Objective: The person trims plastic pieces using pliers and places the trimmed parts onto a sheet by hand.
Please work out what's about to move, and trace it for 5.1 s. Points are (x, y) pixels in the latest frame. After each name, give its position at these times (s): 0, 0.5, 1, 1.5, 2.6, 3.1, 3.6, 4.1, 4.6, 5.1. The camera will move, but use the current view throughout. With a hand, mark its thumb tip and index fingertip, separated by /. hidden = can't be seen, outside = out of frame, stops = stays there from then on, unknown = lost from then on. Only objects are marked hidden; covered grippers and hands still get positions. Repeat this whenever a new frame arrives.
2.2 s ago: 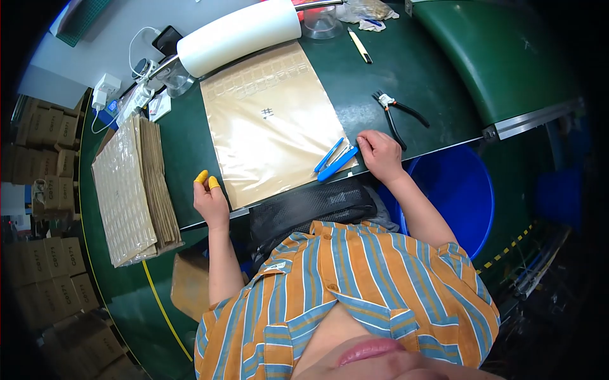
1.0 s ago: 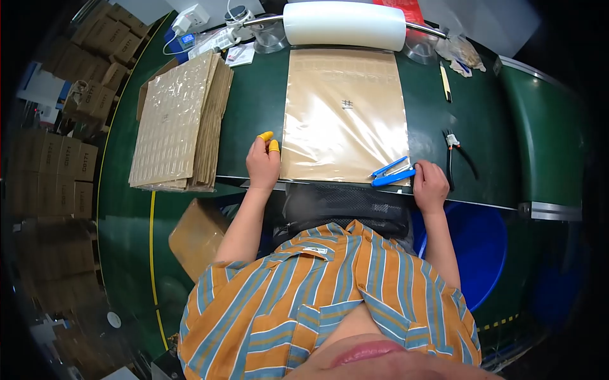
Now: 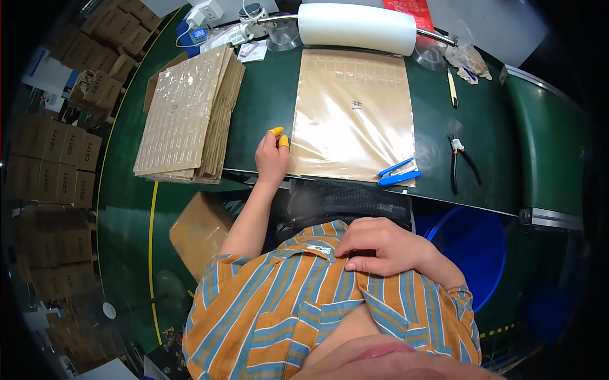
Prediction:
right hand: (348, 267)/(340, 254) (344, 278)/(335, 274) (349, 277)/(344, 275) (366, 244)/(361, 238) (428, 164)/(428, 162) (423, 164)/(425, 162) stops

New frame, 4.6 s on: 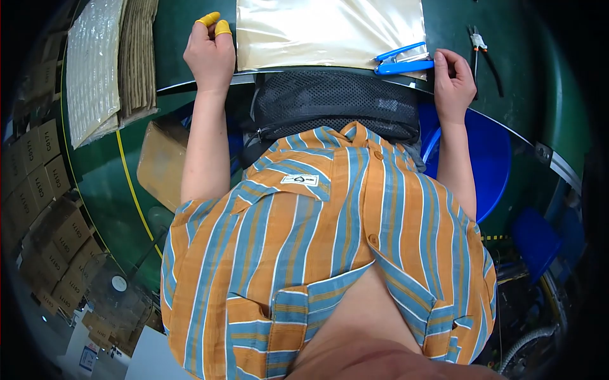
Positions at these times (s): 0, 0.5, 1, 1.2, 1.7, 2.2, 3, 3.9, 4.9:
black-handled cutting pliers: (480, 50) (480, 50) (480, 50) (480, 50) (480, 50) (480, 50) (480, 50) (494, 69) hidden
right hand: (438, 54)/(439, 51) (442, 58)/(443, 55) (380, 167)/(371, 154) (366, 175)/(345, 159) (372, 159)/(366, 147) (354, 177)/(339, 170) (405, 142)/(399, 136) (511, 98)/(512, 72) unknown

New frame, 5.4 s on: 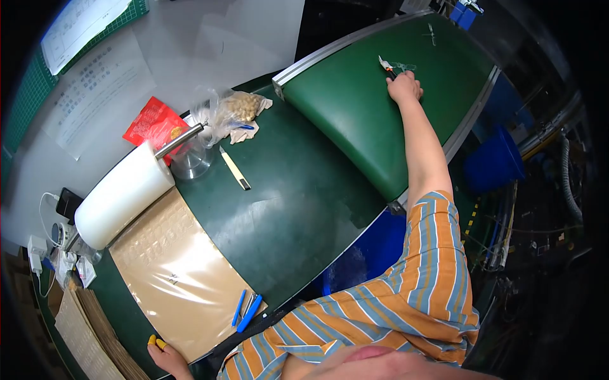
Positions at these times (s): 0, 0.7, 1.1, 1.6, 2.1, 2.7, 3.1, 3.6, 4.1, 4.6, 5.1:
black-handled cutting pliers: (390, 70) (306, 259) (300, 328) (302, 335) (307, 335) (377, 320) (364, 316) (334, 305) (298, 288) (292, 285) (290, 283)
clear plastic sprue: (404, 67) (310, 232) (299, 306) (300, 309) (301, 308) (352, 307) (342, 308) (306, 273) (280, 263) stops
small clear plastic part: hidden hidden hidden hidden hidden hidden hidden (319, 267) (293, 258) stops
small clear plastic part: hidden hidden hidden hidden (291, 317) (339, 313) (333, 312) (293, 288) (267, 276) stops
left hand: (159, 343)/(153, 337) (166, 332)/(160, 323) (275, 326)/(278, 322) (280, 329)/(282, 326) (282, 323)/(286, 320) (329, 313)/(333, 311) (325, 313)/(329, 309) (287, 291)/(290, 290) (258, 280)/(260, 281) (257, 279)/(259, 280) (253, 281)/(257, 279)
right hand: (389, 81)/(400, 80) (311, 270)/(316, 240) (307, 328)/(307, 312) (307, 331)/(306, 318) (311, 330)/(307, 320) (359, 329)/(365, 311) (350, 330)/(352, 313) (328, 319)/(327, 300) (298, 302)/(295, 289) (292, 298)/(290, 289) (290, 295)/(288, 291)

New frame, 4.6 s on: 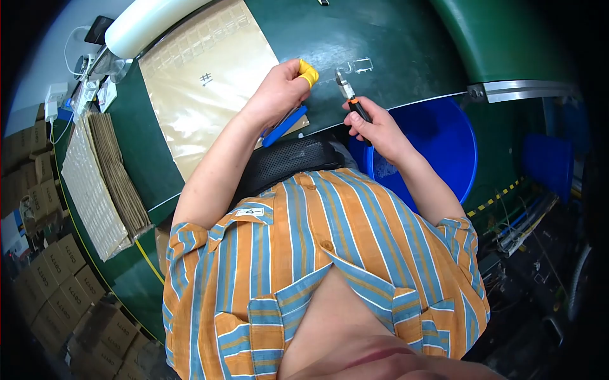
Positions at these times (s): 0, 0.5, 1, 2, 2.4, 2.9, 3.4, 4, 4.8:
small clear plastic part: (325, 76) (324, 75) (322, 77) (262, 66) (157, 75) (168, 69) (168, 68) stops
left hand: (313, 79)/(315, 81) (307, 80)/(312, 80) (313, 78)/(313, 82) (252, 70)/(254, 68) (149, 82)/(149, 79) (163, 77)/(164, 74) stops
right hand: (348, 114)/(345, 110) (345, 111)/(342, 110) (340, 112)/(340, 120) (336, 110)/(337, 120) (336, 110)/(335, 118) (333, 112)/(334, 118) (332, 112)/(332, 118) (332, 113)/(330, 117) (337, 112)/(338, 113)

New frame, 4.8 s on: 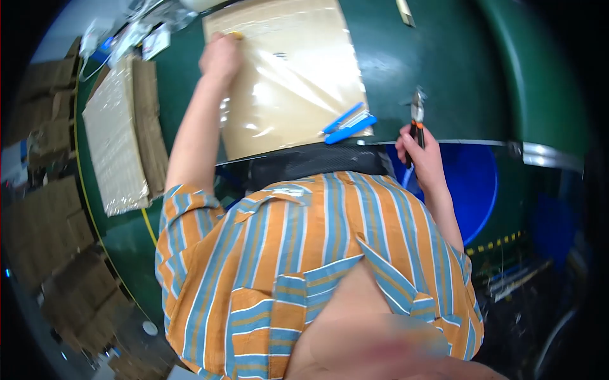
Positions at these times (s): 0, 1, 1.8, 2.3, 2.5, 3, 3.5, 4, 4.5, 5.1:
black-handled cutting pliers: (418, 122) (437, 117) (410, 119) (407, 117) (409, 117) (410, 116) (410, 117) (409, 119) (409, 119) (415, 118)
clear plastic sprue: (422, 95) (402, 107) (403, 76) (406, 78) (408, 81) (410, 85) (410, 87) (408, 90) (408, 90) (439, 86)
small clear plastic part: hidden (384, 88) (388, 80) (392, 83) (393, 86) (397, 88) (397, 89) (396, 92) stops
left hand: (231, 44)/(234, 40) (371, 88)/(377, 85) (378, 82)/(382, 81) (382, 85)/(386, 83) (384, 87)/(387, 85) (388, 90)/(388, 90) (387, 90)/(389, 89) (383, 94)/(388, 92) stops
right hand: (405, 133)/(404, 133) (413, 118)/(419, 108) (401, 132)/(400, 128) (398, 134)/(398, 127) (398, 133)/(399, 126) (398, 130)/(396, 128) (397, 131)/(396, 130) (400, 129)/(402, 138) stops

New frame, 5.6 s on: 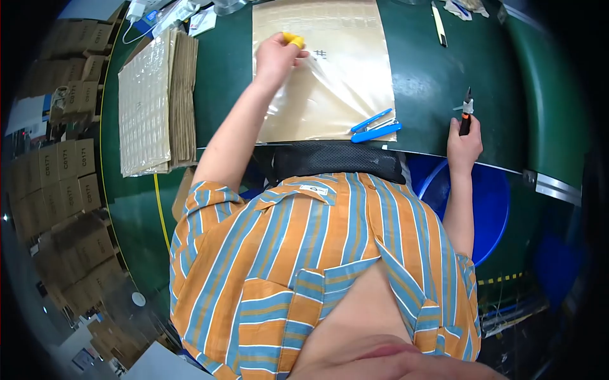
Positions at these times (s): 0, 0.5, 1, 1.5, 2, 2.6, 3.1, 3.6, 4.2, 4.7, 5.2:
black-handled cutting pliers: (466, 115) (451, 112) (449, 112) (449, 111) (449, 111) (448, 111) (448, 111) (483, 117) (481, 115) (506, 193) (571, 105)
clear plastic sprue: (459, 108) (459, 108) (459, 108) (459, 108) (459, 108) (459, 108) (459, 108) (459, 108) (467, 124) hidden hidden
small clear plastic part: (308, 47) (273, 27) (278, 29) (280, 29) (274, 27) (275, 28) (277, 28) hidden hidden hidden hidden
left hand: (300, 44)/(301, 43) (263, 35)/(263, 32) (267, 38)/(268, 36) (270, 38)/(270, 36) (263, 34)/(267, 29) (266, 36)/(267, 34) (263, 36)/(269, 29) (259, 43)/(263, 31) (286, 83)/(287, 73) (314, 90)/(317, 77) (307, 85)/(310, 75)

